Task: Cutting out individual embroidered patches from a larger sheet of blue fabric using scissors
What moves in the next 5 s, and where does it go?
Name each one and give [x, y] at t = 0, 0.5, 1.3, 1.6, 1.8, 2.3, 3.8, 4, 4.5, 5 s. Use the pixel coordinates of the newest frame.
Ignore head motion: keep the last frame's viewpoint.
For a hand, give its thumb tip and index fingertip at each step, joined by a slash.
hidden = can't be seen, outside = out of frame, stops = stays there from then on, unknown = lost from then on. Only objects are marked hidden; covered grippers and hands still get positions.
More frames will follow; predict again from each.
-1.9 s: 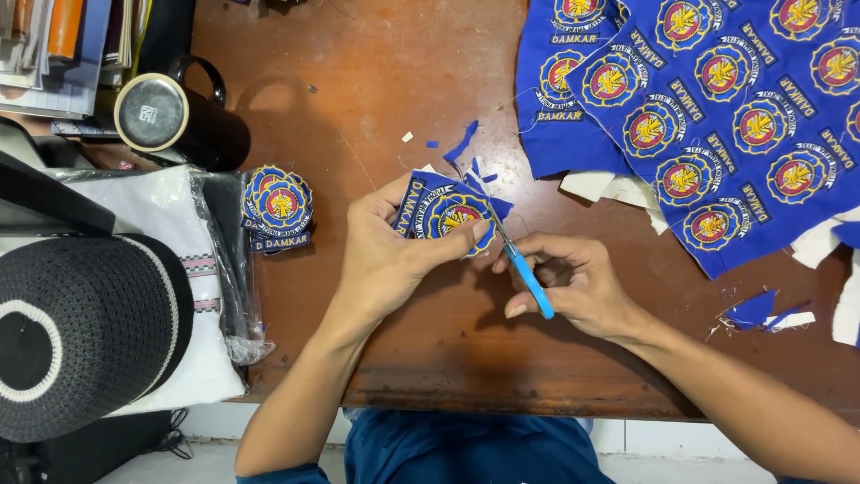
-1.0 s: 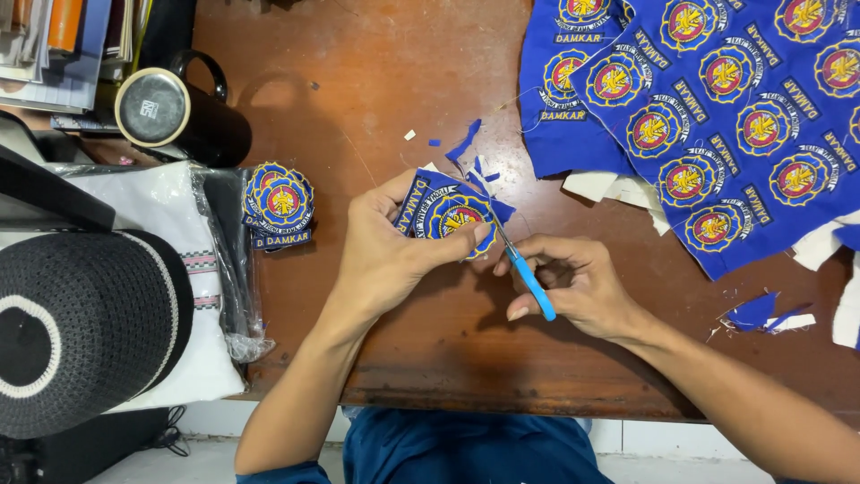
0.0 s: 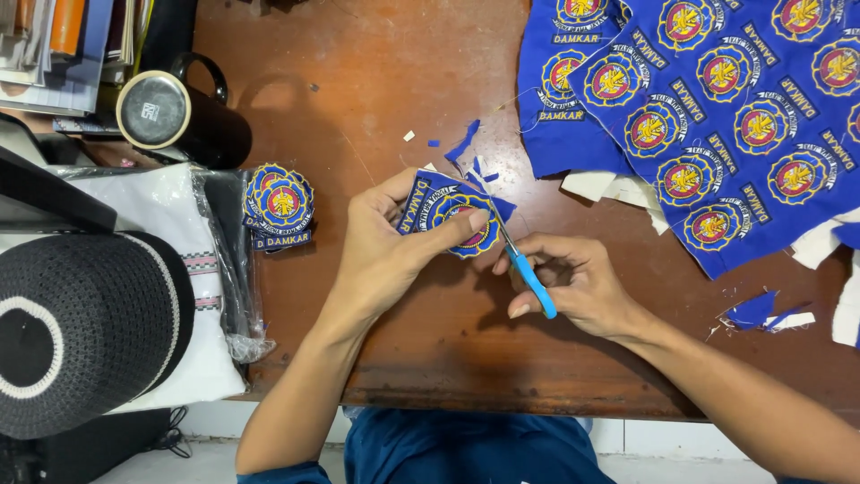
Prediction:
embroidered DAMKAR patch: [454, 215] [462, 226] stops

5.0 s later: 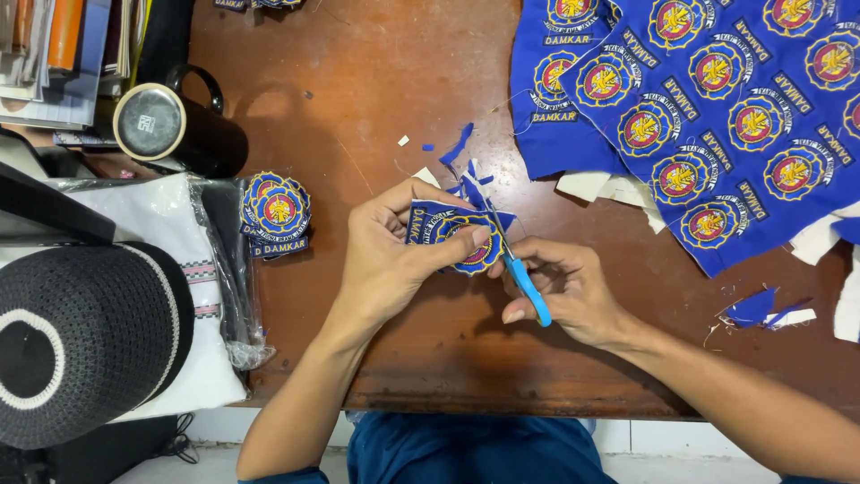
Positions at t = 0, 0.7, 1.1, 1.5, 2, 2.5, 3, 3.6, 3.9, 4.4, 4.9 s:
embroidered DAMKAR patch: [457, 234] [454, 234] [451, 232] [456, 224] [448, 228] [440, 230] [439, 232] [436, 234] [435, 234] [440, 236] [444, 237]
left hand: [482, 234]/[467, 205] [480, 236]/[466, 206] [481, 236]/[468, 205] [488, 226]/[471, 197] [479, 230]/[468, 205] [473, 238]/[460, 199] [468, 242]/[460, 198] [466, 248]/[456, 199] [463, 250]/[455, 197] [473, 252]/[463, 201] [478, 250]/[467, 202]
right hand: [498, 315]/[498, 268] [499, 319]/[498, 274] [498, 318]/[497, 275] [497, 309]/[500, 263] [503, 318]/[499, 274] [502, 321]/[496, 278] [505, 323]/[497, 280] [506, 327]/[497, 283] [506, 326]/[495, 284] [512, 330]/[496, 288] [514, 330]/[496, 289]

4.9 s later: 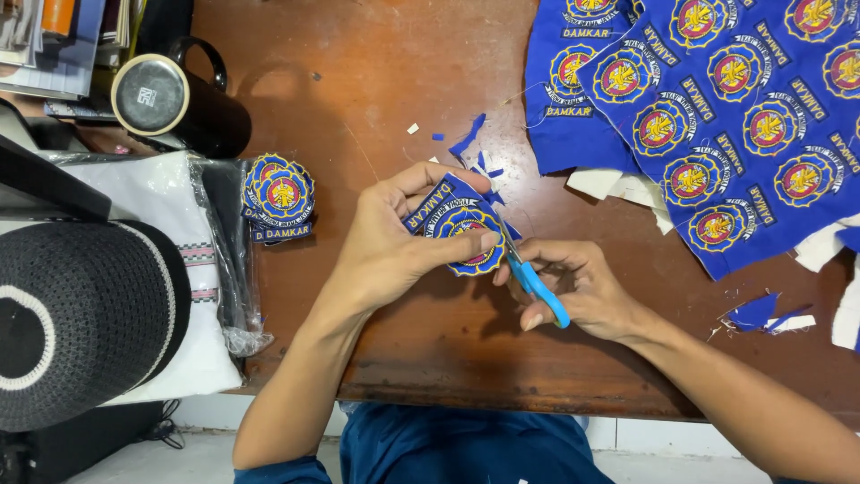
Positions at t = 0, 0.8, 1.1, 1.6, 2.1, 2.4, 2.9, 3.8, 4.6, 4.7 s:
embroidered DAMKAR patch: [460, 227] [468, 225] [469, 226] [474, 227] [475, 225] [478, 230] stops
left hand: [495, 242]/[485, 192] [495, 224]/[477, 202] [496, 224]/[476, 197] [497, 221]/[477, 200] [497, 219]/[480, 197] [501, 224]/[481, 203] stops
right hand: [524, 325]/[505, 282] [527, 320]/[509, 277] [524, 318]/[509, 275] [520, 314]/[509, 273] [519, 312]/[509, 271] [519, 318]/[511, 268] [520, 318]/[516, 260] [522, 315]/[509, 267] stops

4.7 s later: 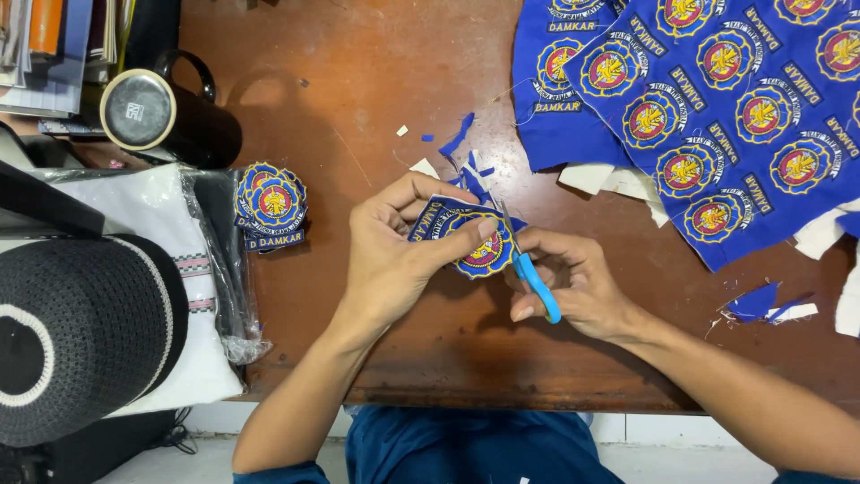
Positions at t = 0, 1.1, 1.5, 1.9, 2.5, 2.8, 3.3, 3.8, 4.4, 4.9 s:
blue-handled scissors: [520, 257] [522, 253] [523, 252] [521, 250] [519, 249] [523, 242] [530, 234] [561, 197] [585, 183] [642, 169]
embroidered DAMKAR patch: [468, 235] [473, 237] [475, 236] [474, 235] [470, 233] [466, 230] [449, 209] [462, 204] [506, 202] [554, 172]
small blue and white fabric scraps: [466, 177] [466, 177] [466, 177] [466, 177] [466, 177] [466, 177] [466, 177] [466, 177] [466, 177] [486, 166]
left hand: [491, 226]/[470, 205] [493, 222]/[471, 210] [495, 223]/[471, 214] [493, 221]/[469, 212] [490, 218]/[466, 209] [491, 216]/[466, 205] [478, 208]/[460, 167] [489, 214]/[470, 178] [531, 236]/[521, 214] [467, 227]/[495, 176]
right hand: [510, 314]/[501, 263] [514, 311]/[501, 256] [509, 309]/[500, 256] [509, 305]/[500, 255] [507, 304]/[502, 257] [513, 303]/[513, 256] [510, 279]/[510, 241] [529, 240]/[532, 209] [533, 208]/[561, 187] [568, 186]/[606, 170]

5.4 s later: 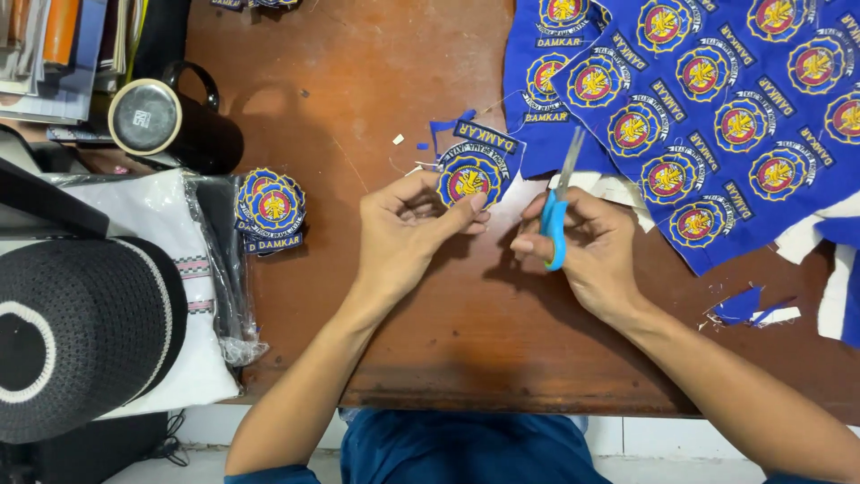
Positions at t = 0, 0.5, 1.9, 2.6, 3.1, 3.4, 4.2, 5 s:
blue-handled scissors: [558, 200] [516, 248] stops
embroidered DAMKAR patch: [478, 168] [475, 170] [479, 179] [478, 181] [468, 184] [466, 190] [470, 198] [468, 201]
left hand: [488, 200]/[474, 191] [480, 205]/[468, 192] [484, 213]/[468, 198] [483, 211]/[466, 199] [484, 206]/[465, 193] [483, 211]/[464, 195] [483, 218]/[464, 199] [488, 213]/[467, 200]
right hand: [517, 236]/[534, 210] [498, 306]/[503, 266] [493, 301]/[497, 264] stops

